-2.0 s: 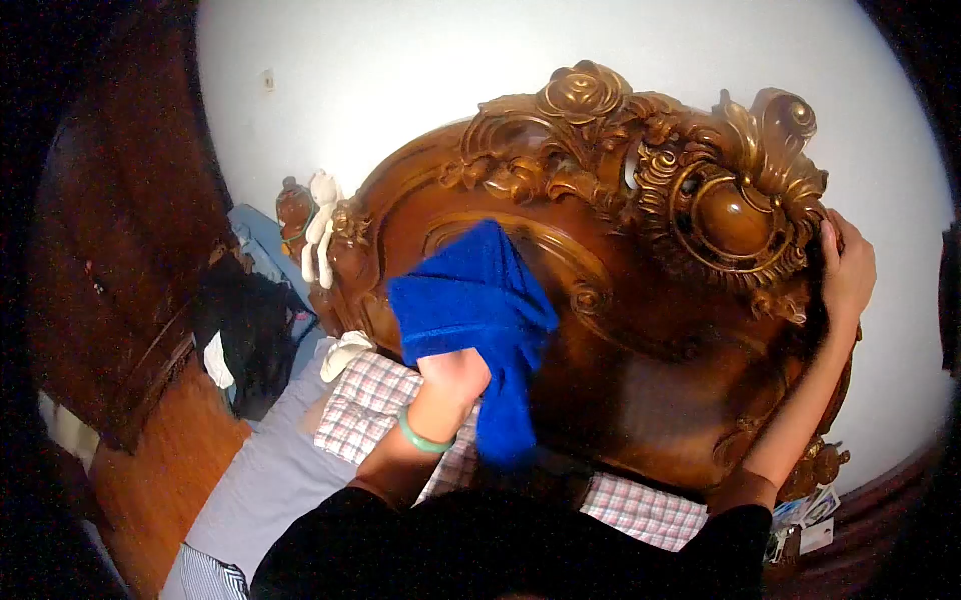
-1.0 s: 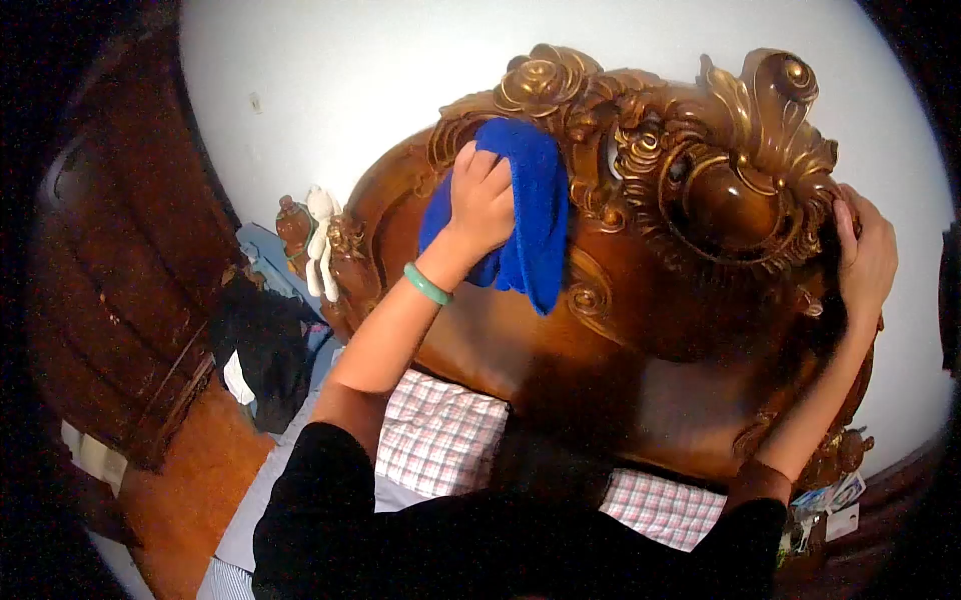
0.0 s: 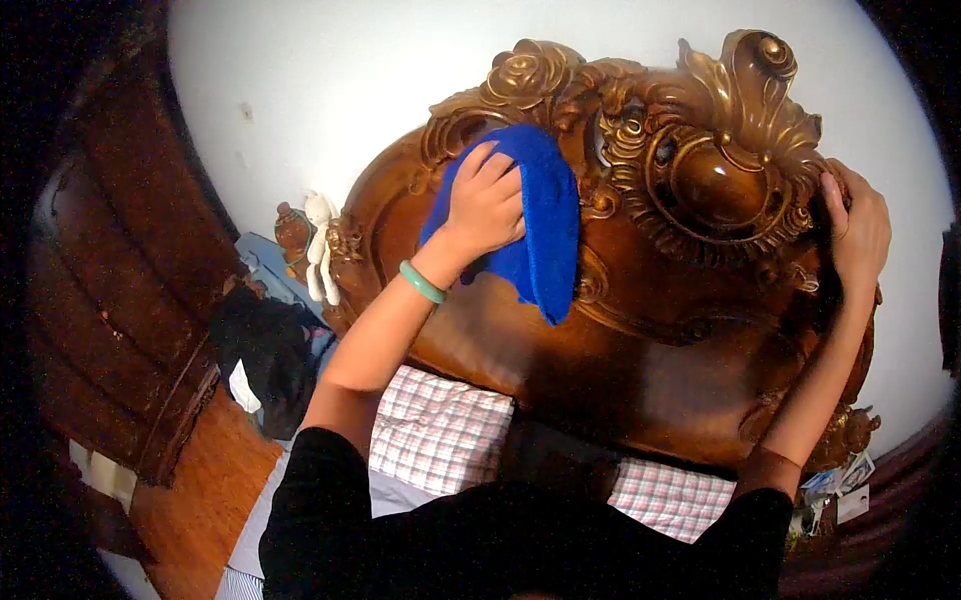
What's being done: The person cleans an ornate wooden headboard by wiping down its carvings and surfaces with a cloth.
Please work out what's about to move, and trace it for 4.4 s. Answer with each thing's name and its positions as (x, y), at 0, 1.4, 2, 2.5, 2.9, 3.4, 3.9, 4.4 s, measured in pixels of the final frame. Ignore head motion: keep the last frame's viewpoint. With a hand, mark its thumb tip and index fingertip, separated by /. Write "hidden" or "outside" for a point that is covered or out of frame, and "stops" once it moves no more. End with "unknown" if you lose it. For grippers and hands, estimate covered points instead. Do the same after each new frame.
blue cleaning cloth: (533, 217) (559, 239) (576, 236) (602, 240) (525, 317) (554, 296) (596, 213) (595, 212)
left hand: (538, 199)/(541, 181) (574, 214)/(550, 180) (571, 210)/(580, 183) (586, 217)/(595, 172) (562, 298)/(536, 251) (571, 294)/(567, 240) (634, 221)/(619, 167) (639, 218)/(632, 167)

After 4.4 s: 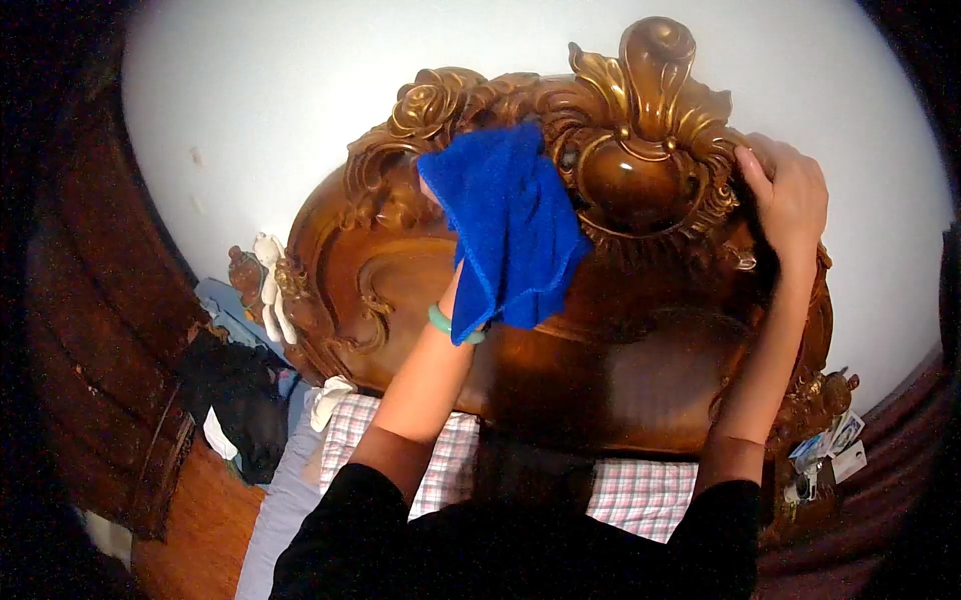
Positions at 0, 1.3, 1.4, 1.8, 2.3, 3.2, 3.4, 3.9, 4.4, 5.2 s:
blue cleaning cloth: (508, 225) (590, 265) (555, 251) (569, 261) (565, 272) (610, 285) (628, 265) (622, 209) (610, 189) (602, 136)
left hand: (552, 225)/(538, 176) (619, 264)/(608, 226) (629, 271)/(621, 235) (615, 265)/(610, 235) (590, 237)/(593, 214) (645, 265)/(649, 247) (659, 254)/(661, 234) (653, 211)/(653, 189) (611, 210)/(610, 184) (616, 91)/(610, 64)
right hand: (737, 148)/(757, 143) (740, 170)/(770, 198) (704, 158)/(735, 181) (712, 159)/(749, 185) (736, 153)/(752, 158) (734, 156)/(761, 161) (731, 153)/(768, 163) (734, 152)/(765, 162) (733, 154)/(762, 154) (733, 155)/(766, 166)

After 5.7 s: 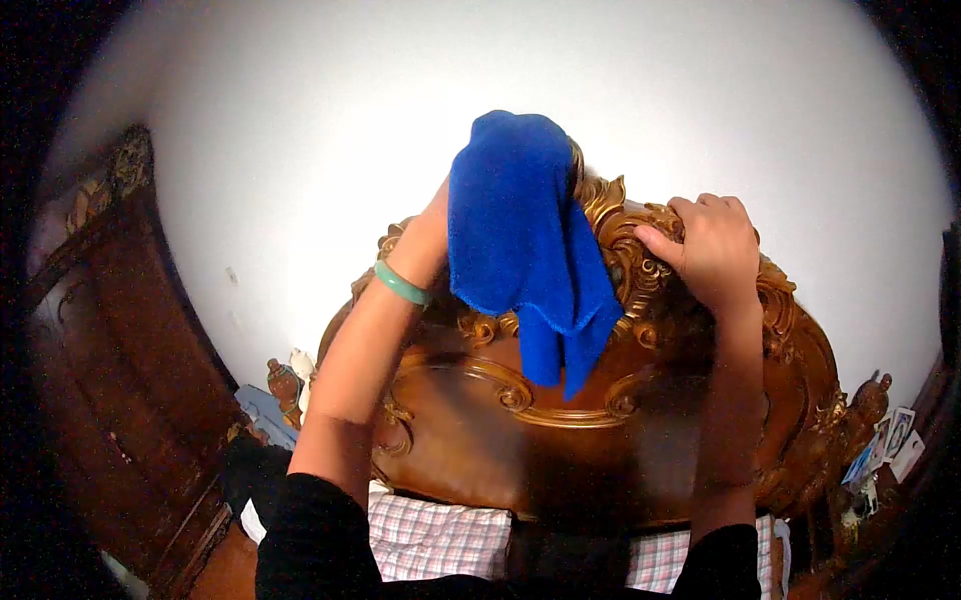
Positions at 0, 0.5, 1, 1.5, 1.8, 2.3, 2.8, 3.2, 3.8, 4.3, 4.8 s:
blue cleaning cloth: (526, 240) (506, 248) (528, 245) (579, 269) (580, 283) (611, 397) (637, 412) (660, 285) (671, 272) (687, 270) (674, 268)
left hand: (539, 201)/(548, 167) (521, 212)/(525, 181) (558, 194)/(560, 156) (583, 230)/(579, 200) (587, 252)/(586, 217) (600, 361)/(601, 351) (625, 371)/(630, 348) (487, 228)/(485, 200) (472, 201)/(469, 205) stops
right hand: (638, 234)/(690, 226) (637, 232)/(687, 225) (637, 234)/(690, 228) (638, 235)/(680, 212) (637, 233)/(687, 230) (593, 416)/(633, 366) (696, 353)/(706, 315) (672, 219)/(633, 178) (644, 192)/(593, 177) (645, 168)/(599, 160) (632, 180)/(593, 169)

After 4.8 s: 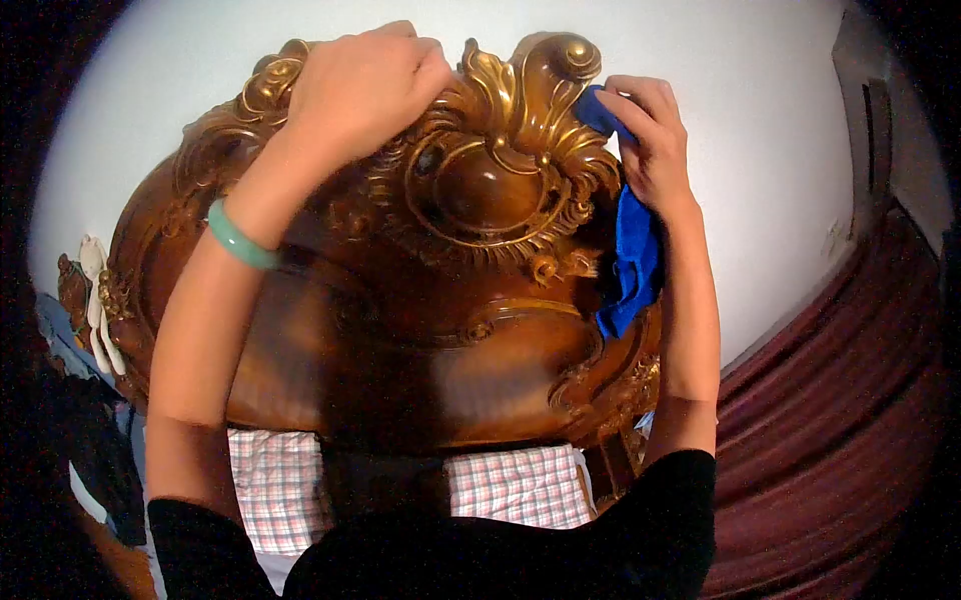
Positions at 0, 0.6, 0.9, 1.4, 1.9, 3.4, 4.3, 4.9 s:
blue cleaning cloth: (631, 225) (611, 249) (613, 244) (606, 233) (605, 237) (382, 235) (369, 193) (360, 184)
left hand: (432, 54)/(411, 62) (435, 62)/(406, 69) (434, 62)/(411, 70) (344, 43)/(336, 50) (331, 39)/(329, 48) (309, 34)/(316, 55) (303, 44)/(315, 40) (305, 48)/(317, 42)
right hand: (620, 127)/(600, 98) (620, 174)/(610, 151) (614, 176)/(602, 150) (614, 158)/(604, 122) (625, 161)/(606, 124) (382, 106)/(348, 60) (381, 90)/(338, 54) (354, 90)/(326, 65)

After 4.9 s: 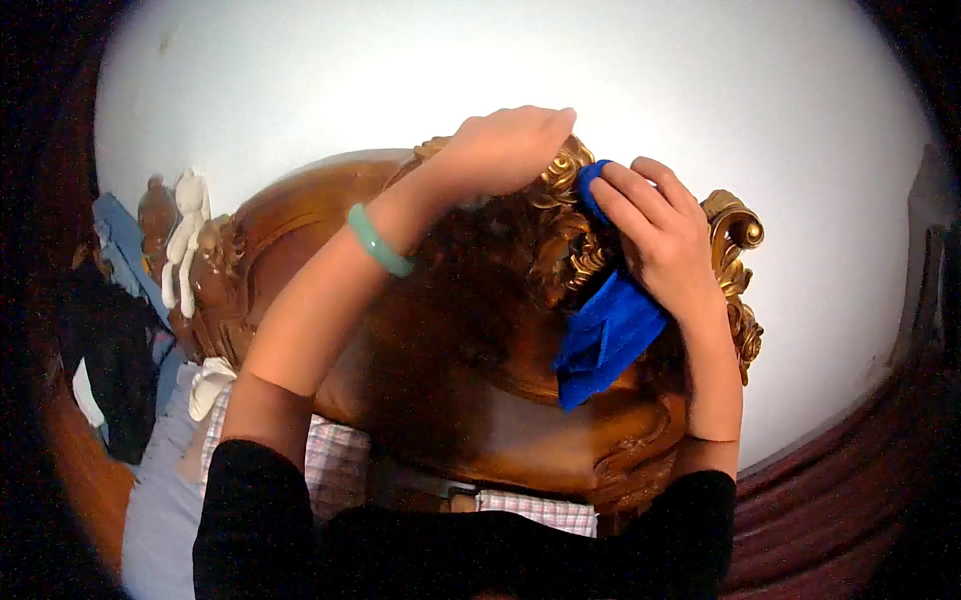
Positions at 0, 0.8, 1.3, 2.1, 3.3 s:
blue cleaning cloth: (610, 300) (447, 390) (493, 375) (577, 331) (552, 299)
left hand: (559, 133)/(557, 123) (480, 318)/(490, 297) (517, 319)/(516, 312) (580, 240)/(575, 265) (564, 217)/(539, 238)
right hand: (619, 217)/(604, 184) (484, 359)/(496, 295) (550, 329)/(546, 318) (633, 190)/(637, 186) (605, 154)/(615, 151)

